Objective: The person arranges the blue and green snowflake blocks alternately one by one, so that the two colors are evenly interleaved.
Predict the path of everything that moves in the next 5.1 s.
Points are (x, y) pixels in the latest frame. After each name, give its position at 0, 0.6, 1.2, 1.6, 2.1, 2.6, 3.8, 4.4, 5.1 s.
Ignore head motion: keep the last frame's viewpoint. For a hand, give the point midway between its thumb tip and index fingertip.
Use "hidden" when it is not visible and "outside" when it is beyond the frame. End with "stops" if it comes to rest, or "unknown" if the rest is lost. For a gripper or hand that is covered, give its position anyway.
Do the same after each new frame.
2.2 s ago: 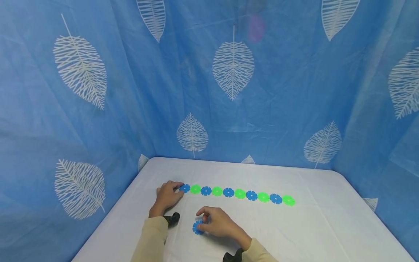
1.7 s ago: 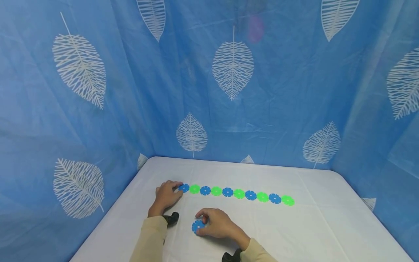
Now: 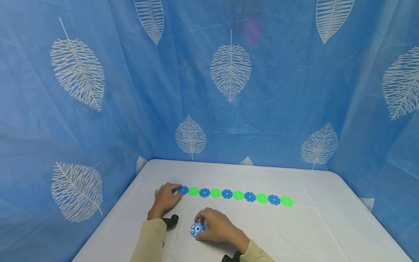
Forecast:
blue snowflake block: (198, 229) (201, 223) (223, 208) (254, 194) (276, 191) (296, 191) (302, 201) stops
right hand: (196, 232) (199, 226) (222, 209) (253, 197) (277, 193) (295, 191) (302, 201) (302, 201) (300, 198)

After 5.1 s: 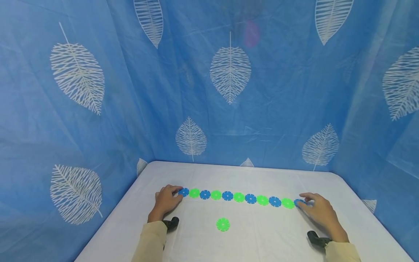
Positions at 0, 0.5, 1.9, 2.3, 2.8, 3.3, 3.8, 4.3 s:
right hand: (301, 200) (290, 190) (234, 209) (226, 218) (224, 224) (224, 226) (224, 228) (225, 230)

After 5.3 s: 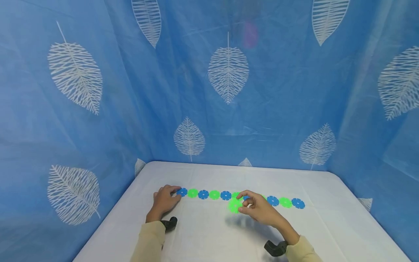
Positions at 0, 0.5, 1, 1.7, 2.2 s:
green snowflake block: (236, 206) (278, 179) (305, 191) (312, 203) (313, 203)
right hand: (239, 205) (283, 180) (311, 191) (319, 202) (320, 203)

